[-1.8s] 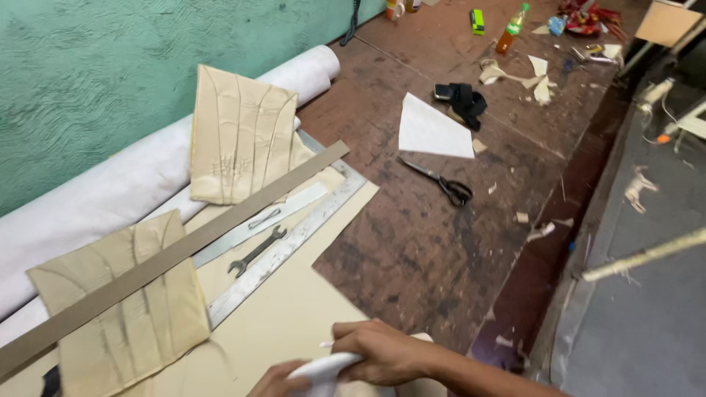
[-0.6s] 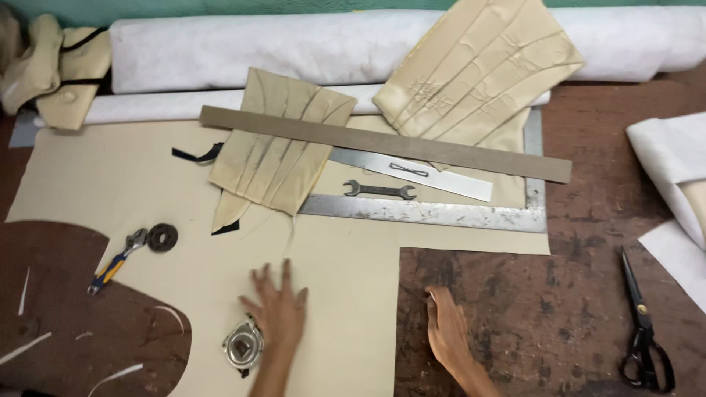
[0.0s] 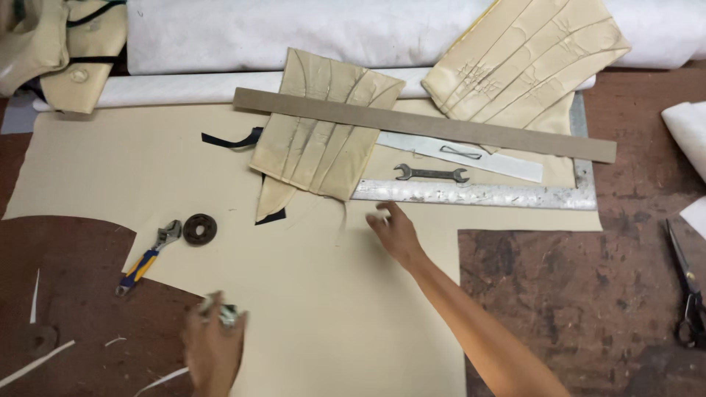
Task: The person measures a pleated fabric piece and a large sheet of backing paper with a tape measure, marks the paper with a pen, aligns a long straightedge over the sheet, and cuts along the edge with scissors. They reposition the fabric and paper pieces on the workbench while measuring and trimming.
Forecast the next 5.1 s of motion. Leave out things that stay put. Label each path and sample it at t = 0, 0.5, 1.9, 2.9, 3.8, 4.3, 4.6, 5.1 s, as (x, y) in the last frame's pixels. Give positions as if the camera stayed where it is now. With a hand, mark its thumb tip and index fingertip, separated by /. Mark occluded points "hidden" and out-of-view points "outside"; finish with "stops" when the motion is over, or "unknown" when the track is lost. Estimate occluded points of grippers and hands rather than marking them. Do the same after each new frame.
pleated beige fabric panel: (325, 128) (326, 200) (386, 320) (397, 319) (392, 321) (395, 323) (396, 326) (373, 324)
silver tape measure with yellow blade: (221, 313) (120, 324) (162, 325) stops
small white marking pen: (384, 215) (374, 293) hidden hidden hidden hidden hidden (492, 250)
left hand: (246, 322)/(220, 302) (197, 301)/(171, 284) (405, 385)/(406, 343) outside/(404, 374) outside/(400, 373) (458, 391)/(423, 353) (423, 384)/(385, 357) (304, 379)/(277, 367)
right hand: (371, 219)/(380, 210) (360, 255)/(369, 265) (443, 360)/(458, 322) (448, 307)/(462, 246) (452, 297)/(464, 244) (461, 284)/(465, 243) (459, 264)/(467, 248) (475, 245)/(476, 237)

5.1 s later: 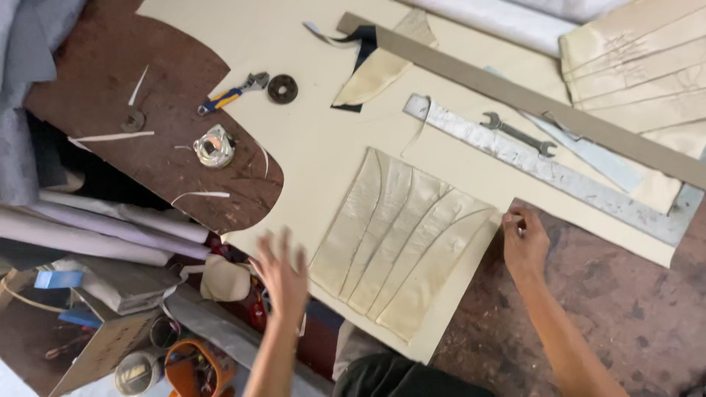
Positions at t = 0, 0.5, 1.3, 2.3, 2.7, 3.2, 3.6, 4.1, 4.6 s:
silver tape measure with yellow blade: (214, 148) (215, 140) (330, 175) (324, 126) (322, 134) (322, 141) (324, 138) stops
small white marking pen: (521, 229) (479, 233) (405, 240) (496, 235) (497, 250) (465, 248) stops
left hand: (303, 249)/(287, 228) (232, 159)/(211, 117) (334, 201)/(364, 200) (323, 146)/(346, 140) (320, 154)/(344, 142) (319, 161)/(339, 145) (325, 157)/(345, 140) (327, 153)/(350, 136) (328, 151)/(349, 136)
right hand: (507, 217)/(512, 212) (461, 302)/(457, 298) (391, 220)/(393, 221) (487, 217)/(490, 218) (491, 232)/(490, 234) (460, 231)/(470, 233) (456, 229)/(471, 230) stops

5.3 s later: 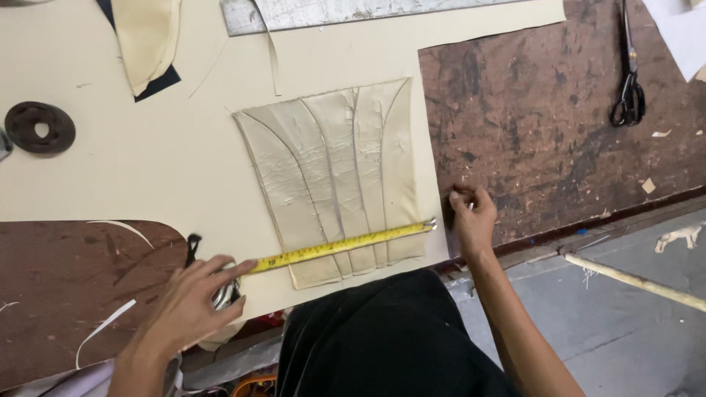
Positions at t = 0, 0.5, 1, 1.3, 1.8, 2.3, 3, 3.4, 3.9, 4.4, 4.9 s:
pleated beige fabric panel: (336, 182) (336, 182) (336, 182) (336, 182) (336, 182) (340, 195) (584, 86) (576, 96) stops
silver tape measure with yellow blade: (224, 293) (224, 307) (232, 318) (233, 318) (234, 320) (233, 302) (245, 320) (365, 312) (375, 297) (268, 304) (263, 307)
small white marking pen: (471, 205) (452, 243) (446, 244) (448, 245) (446, 250) (520, 217) (622, 173) (557, 207) (468, 254) (470, 252) (473, 261)
left hand: (244, 307)/(253, 264) (242, 315)/(247, 272) (247, 321)/(247, 280) (248, 322)/(250, 279) (249, 326)/(250, 282) (250, 299)/(243, 266) (239, 300)/(212, 279) (385, 310)/(350, 269) (396, 302)/(374, 278) (280, 302)/(271, 294) (273, 303)/(264, 300)
right hand: (454, 195)/(456, 187) (434, 232)/(433, 226) (426, 234)/(425, 230) (428, 234)/(426, 230) (422, 246)/(427, 233) (407, 223)/(425, 215) (640, 125)/(640, 123) (493, 191)/(480, 186) (451, 264)/(450, 255) (452, 244)/(457, 236) (456, 247)/(456, 243)

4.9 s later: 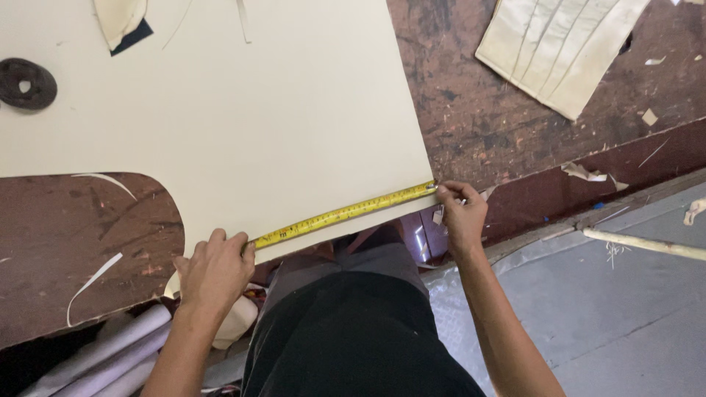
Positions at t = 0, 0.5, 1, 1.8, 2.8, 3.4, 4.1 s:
silver tape measure with yellow blade: (242, 253) (241, 252) (243, 249) (242, 250) (241, 250) (252, 288) (318, 267)
small white marking pen: (460, 202) (456, 234) (322, 254) (287, 243) (287, 246) (399, 207) (293, 117)
left hand: (250, 247)/(244, 248) (251, 247)/(245, 248) (251, 245)/(246, 246) (247, 245)/(244, 248) (247, 245)/(245, 247) (256, 268)/(257, 270) (296, 240)/(298, 241)
right hand: (441, 189)/(441, 186) (438, 224)/(437, 222) (333, 261)/(324, 249) (299, 252)/(283, 238) (303, 258)/(284, 246) (388, 204)/(368, 194) (275, 127)/(277, 132)

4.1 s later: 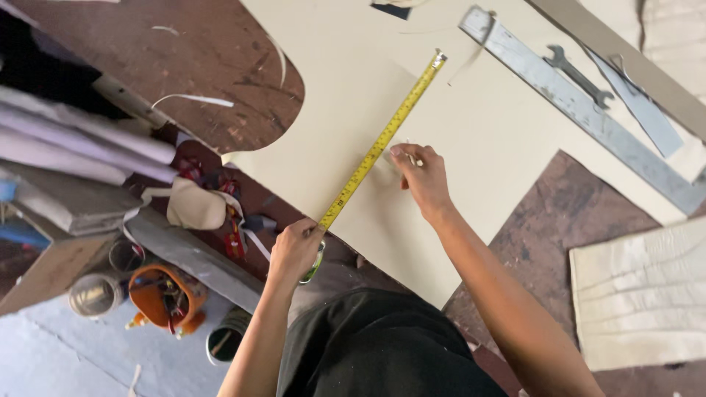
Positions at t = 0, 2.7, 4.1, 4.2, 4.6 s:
pleated beige fabric panel: (642, 296) (618, 309) (588, 289) stops
silver tape measure with yellow blade: (311, 259) hidden (473, 255) (472, 254) (464, 253)
small white marking pen: (413, 160) hidden (662, 309) stops
right hand: (396, 153)/(392, 156) (542, 335)/(534, 334) (645, 296)/(643, 294) stops

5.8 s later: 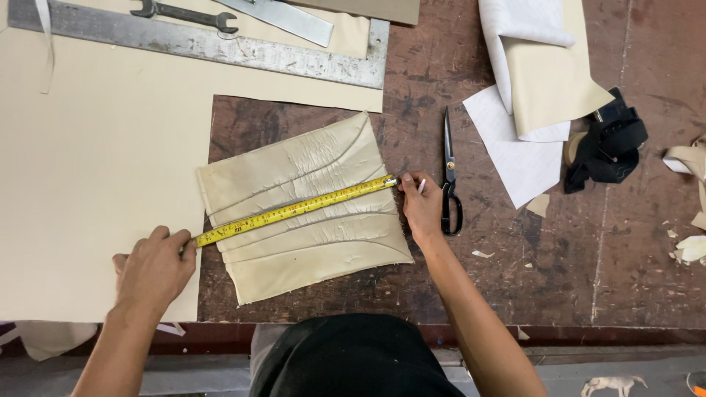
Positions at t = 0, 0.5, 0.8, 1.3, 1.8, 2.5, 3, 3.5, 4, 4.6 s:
small white marking pen: (421, 186) (421, 186) (421, 186) (419, 185) (421, 187) (419, 188) (422, 187) (423, 184) (308, 200) (313, 201)
right hand: (406, 176)/(401, 183) (405, 176)/(400, 182) (406, 177)/(401, 182) (394, 180)/(398, 178) (404, 179)/(402, 182) (401, 180)/(398, 182) (403, 179)/(401, 181) (402, 176)/(402, 174) (301, 201)/(301, 198) (301, 203)/(304, 199)

